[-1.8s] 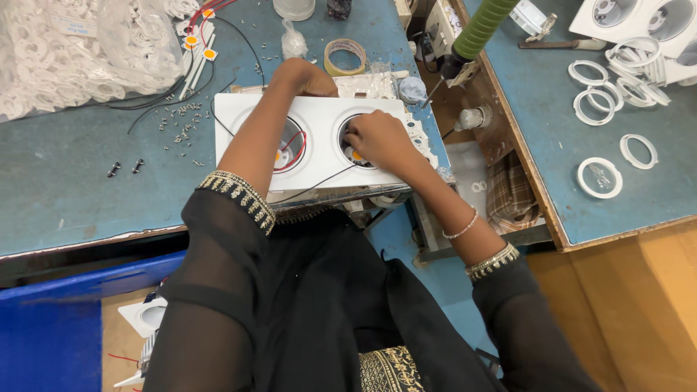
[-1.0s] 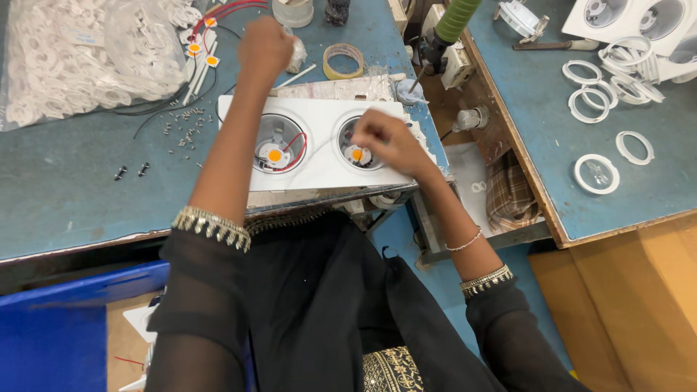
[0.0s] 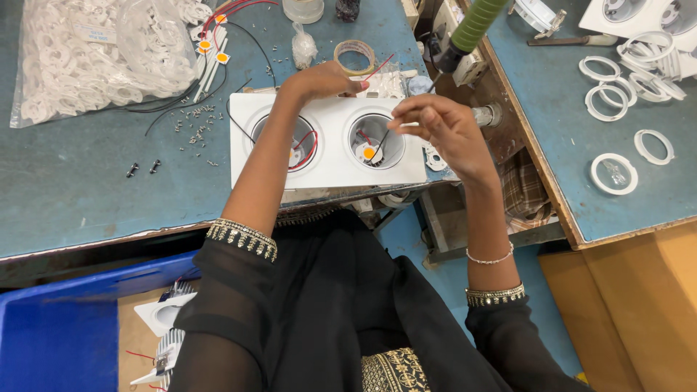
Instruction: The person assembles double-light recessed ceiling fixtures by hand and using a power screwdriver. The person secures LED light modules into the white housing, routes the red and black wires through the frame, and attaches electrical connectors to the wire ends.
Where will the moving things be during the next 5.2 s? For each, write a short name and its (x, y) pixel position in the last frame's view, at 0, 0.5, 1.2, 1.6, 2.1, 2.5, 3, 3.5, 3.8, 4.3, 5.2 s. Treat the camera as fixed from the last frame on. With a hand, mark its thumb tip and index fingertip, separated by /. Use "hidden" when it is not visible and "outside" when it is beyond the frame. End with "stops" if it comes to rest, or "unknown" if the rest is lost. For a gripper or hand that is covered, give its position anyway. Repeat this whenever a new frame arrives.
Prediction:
white double-light fixture with wired LED modules: (327, 140) (326, 141) (327, 143) (326, 141) (323, 136) (322, 136) (324, 139) (326, 141) (325, 141) (322, 142) (313, 153)
left hand: (367, 88)/(346, 100) (366, 88)/(346, 97) (365, 89)/(346, 97) (357, 95)/(339, 87) (347, 92)/(352, 95) (341, 94)/(344, 98) (342, 96)/(348, 97) (344, 102)/(352, 98) (328, 76)/(327, 69) (281, 28)/(277, 3) (243, 45)/(232, 46)
right hand: (429, 110)/(405, 115) (391, 143)/(394, 140) (378, 146)/(382, 143) (368, 142)/(374, 141) (359, 137)/(364, 134) (360, 136)/(364, 133) (377, 138)/(379, 135) (376, 105)/(371, 110) (372, 114)/(381, 100) (372, 119)/(384, 109) (389, 113)/(390, 100)

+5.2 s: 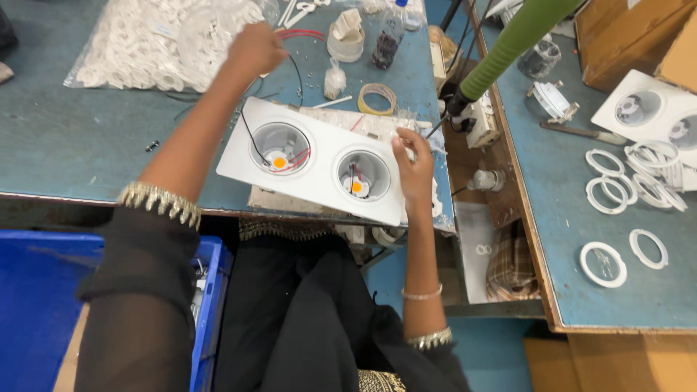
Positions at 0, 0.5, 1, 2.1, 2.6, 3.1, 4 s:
white double-light fixture with wired LED modules: (316, 161) (310, 157) (302, 157) (304, 149) (310, 158) stops
thin white sleeve tube: hidden hidden hidden (409, 132) (426, 108) (427, 29) (411, 33)
left hand: (282, 59)/(273, 57) (244, 81)/(235, 69) (238, 57)/(223, 47) (362, 122)/(341, 115) (368, 105)/(369, 108) (368, 67)/(374, 71) (374, 72)/(379, 73)
right hand: (393, 142)/(397, 132) (400, 173)/(396, 162) (383, 174)/(389, 159) (383, 175)/(380, 165) (394, 151)/(391, 142) (405, 42)/(403, 37) (395, 43)/(393, 39)

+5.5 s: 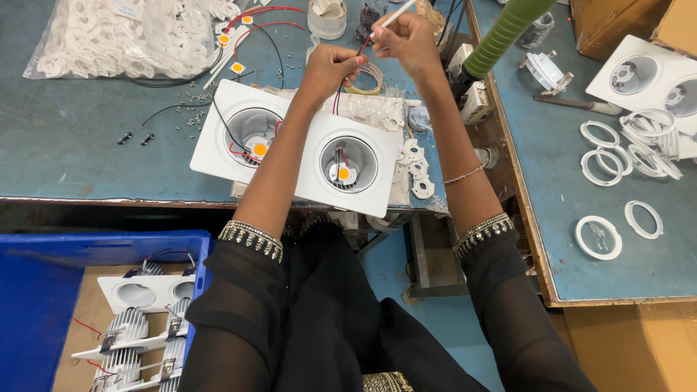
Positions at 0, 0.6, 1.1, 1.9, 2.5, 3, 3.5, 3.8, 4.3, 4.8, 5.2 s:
thin white sleeve tube: (394, 16) (399, 16) (394, 23) (389, 31) (370, 46) (341, 114) (335, 113) (344, 89) (362, 81) (376, 100) (390, 99)
left hand: (362, 59)/(365, 62) (365, 61)/(366, 67) (364, 64)/(364, 70) (364, 72)/(362, 74) (359, 104)/(354, 104) (343, 83)/(331, 77) (342, 82)/(334, 80) (337, 88)/(333, 92) (338, 102)/(338, 110) (347, 114)/(349, 119) (345, 133)/(338, 128)
right hand: (378, 29)/(376, 29) (380, 30)/(380, 33) (373, 40)/(370, 47) (365, 59)/(366, 62) (359, 84)/(364, 92) (344, 120)/(343, 125) (344, 129)/(338, 127) (343, 113)/(338, 121) (353, 110)/(349, 117) (361, 115)/(357, 120) (367, 119)/(366, 125)

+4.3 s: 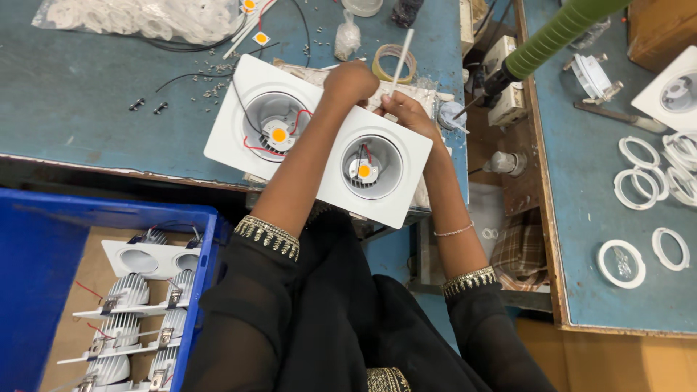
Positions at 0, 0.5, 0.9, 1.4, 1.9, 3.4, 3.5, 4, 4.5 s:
thin white sleeve tube: (401, 65) (412, 88) (428, 89) (425, 90) (391, 89) (370, 77) (367, 80) (363, 88) (364, 87)
left hand: (368, 84)/(367, 92) (377, 99)/(378, 105) (373, 119)/(365, 112) (375, 116)/(373, 113) (370, 81)/(364, 78) (373, 83)/(360, 80) (375, 81)/(360, 81) (371, 73)/(357, 74) (363, 74)/(356, 71)
right hand: (385, 96)/(380, 104) (394, 103)/(388, 107) (399, 107)/(397, 114) (394, 110)/(390, 118) (375, 120)/(368, 120) (372, 116)/(354, 111) (370, 119)/(353, 115) (381, 112)/(359, 115) (380, 102)/(354, 111)

